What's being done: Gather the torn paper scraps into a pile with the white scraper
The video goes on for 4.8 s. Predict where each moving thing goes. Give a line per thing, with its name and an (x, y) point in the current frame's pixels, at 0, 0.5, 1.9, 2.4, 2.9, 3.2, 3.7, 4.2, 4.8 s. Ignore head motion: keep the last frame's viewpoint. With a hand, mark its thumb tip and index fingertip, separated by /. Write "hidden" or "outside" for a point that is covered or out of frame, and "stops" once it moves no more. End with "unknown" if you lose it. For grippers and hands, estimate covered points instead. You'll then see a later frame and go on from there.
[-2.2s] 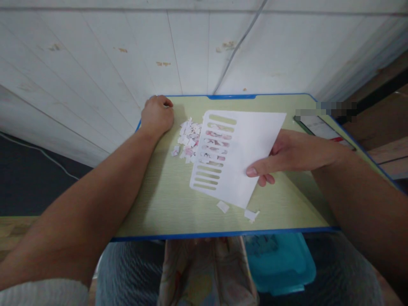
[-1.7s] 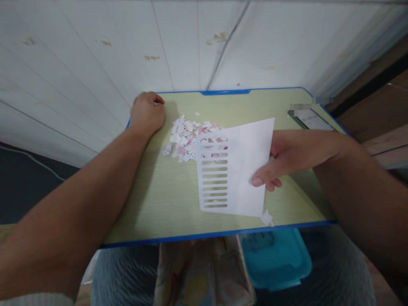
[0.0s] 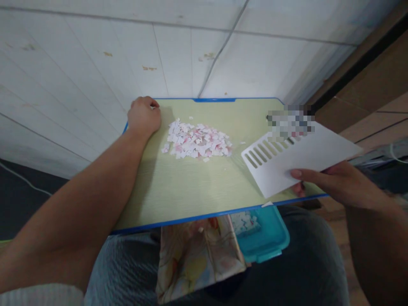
white slotted plastic scraper: (297, 156) hidden (240, 108) (234, 106) (213, 131) (220, 134) (223, 154) (224, 167) (227, 164)
pile of torn paper scraps: (196, 142) (196, 142) (196, 142) (191, 147) (179, 143) (186, 143) stops
left hand: (154, 110)/(158, 109) (153, 112)/(158, 111) (151, 112)/(156, 110) (148, 109)/(151, 104) (152, 111)/(156, 107) (153, 109)/(155, 107) (149, 110)/(153, 107) stops

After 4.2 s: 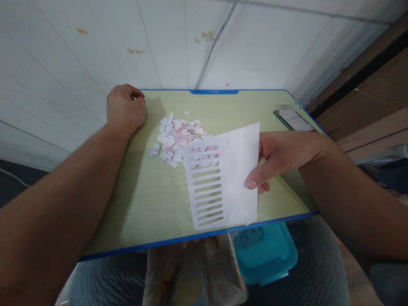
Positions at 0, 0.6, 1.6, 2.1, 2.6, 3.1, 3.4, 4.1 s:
white slotted plastic scraper: (224, 178) (229, 173) (233, 118) (242, 105) (245, 98) (243, 94) (239, 102) (237, 107)
pile of torn paper scraps: (180, 141) (180, 141) (180, 141) (187, 146) (185, 145) stops
left hand: (138, 101)/(143, 98) (138, 101)/(143, 98) (140, 98)/(143, 100) (146, 93)/(145, 99) (144, 96)/(145, 100) (143, 101)/(145, 100) stops
right hand: (252, 198)/(249, 185) (252, 188)/(248, 169) (230, 142)/(241, 143) (233, 130)/(244, 129) (234, 124)/(247, 125) (230, 121)/(244, 124) (229, 125)/(242, 128) (229, 128)/(241, 133)

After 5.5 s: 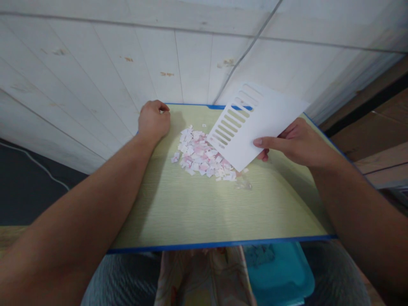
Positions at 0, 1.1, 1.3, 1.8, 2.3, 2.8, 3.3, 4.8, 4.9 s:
white slotted plastic scraper: (255, 124) (254, 126) (248, 144) (249, 154) (245, 142) (252, 116) (256, 113) (360, 161) (347, 167)
left hand: (165, 113)/(167, 112) (167, 114)/(170, 111) (165, 114)/(169, 112) (165, 113)/(168, 112) (165, 114)/(169, 112) (165, 113)/(168, 112) (164, 112)/(167, 110) (153, 130)/(154, 123) (152, 137)/(154, 130)
right hand: (251, 147)/(259, 150) (254, 155)/(262, 157) (253, 166)/(263, 166) (257, 171)/(264, 170) (248, 164)/(255, 163) (247, 145)/(256, 149) (249, 142)/(258, 147) (336, 183)/(333, 180) (332, 188)/(327, 190)

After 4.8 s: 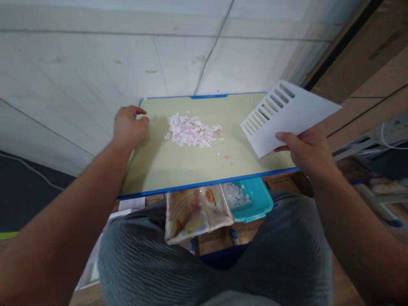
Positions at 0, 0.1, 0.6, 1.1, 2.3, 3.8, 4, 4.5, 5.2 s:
white slotted plastic scraper: (285, 116) (280, 123) (239, 144) (241, 140) (228, 161) (255, 156) (274, 141) (229, 93) (227, 112)
pile of torn paper scraps: (193, 132) (193, 132) (193, 132) (193, 132) (193, 132) (193, 132) (193, 132) (193, 132) (183, 132)
left hand: (144, 119)/(144, 114) (144, 125)/(145, 120) (145, 131)/(148, 128) (147, 132)/(150, 129) (148, 132)/(151, 130) (147, 132)/(149, 131) (146, 133)/(148, 132) (142, 127)/(147, 129) (152, 111)/(154, 105)
right hand: (274, 134)/(275, 134) (273, 138)/(273, 142) (248, 154)/(242, 153) (248, 152)/(244, 151) (233, 174)/(231, 178) (254, 172)/(252, 174) (262, 149)/(267, 149) (214, 112)/(223, 124) (215, 133)/(225, 144)

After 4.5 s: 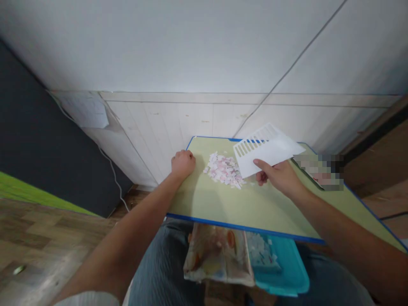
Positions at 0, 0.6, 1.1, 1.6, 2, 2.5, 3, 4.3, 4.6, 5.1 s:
white slotted plastic scraper: (266, 149) (263, 162) (253, 181) (253, 178) (253, 185) (253, 188) (265, 151) (260, 156) stops
left hand: (191, 157)/(193, 158) (200, 145)/(202, 141) (200, 143)/(202, 141) (200, 143)/(202, 141) (200, 144)/(202, 141) (202, 144)/(202, 143) stops
right hand: (251, 161)/(258, 171) (249, 177)/(257, 189) (257, 197)/(255, 194) (259, 195)/(265, 198) (260, 201)/(262, 203) (260, 200)/(265, 195) (253, 171)/(262, 181) (252, 175)/(259, 184) stops

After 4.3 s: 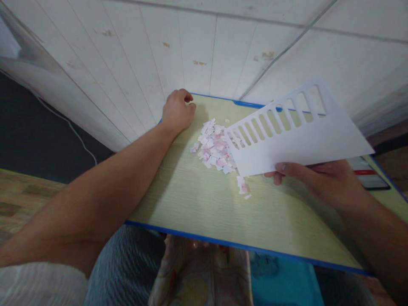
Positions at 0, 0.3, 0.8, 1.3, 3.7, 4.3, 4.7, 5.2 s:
white slotted plastic scraper: (296, 133) (299, 137) (300, 135) (290, 142) hidden (286, 142) (291, 146) (292, 143)
right hand: (272, 165)/(280, 182) (278, 169)/(285, 181) (277, 167)/(284, 182) (268, 175)/(277, 189) unknown

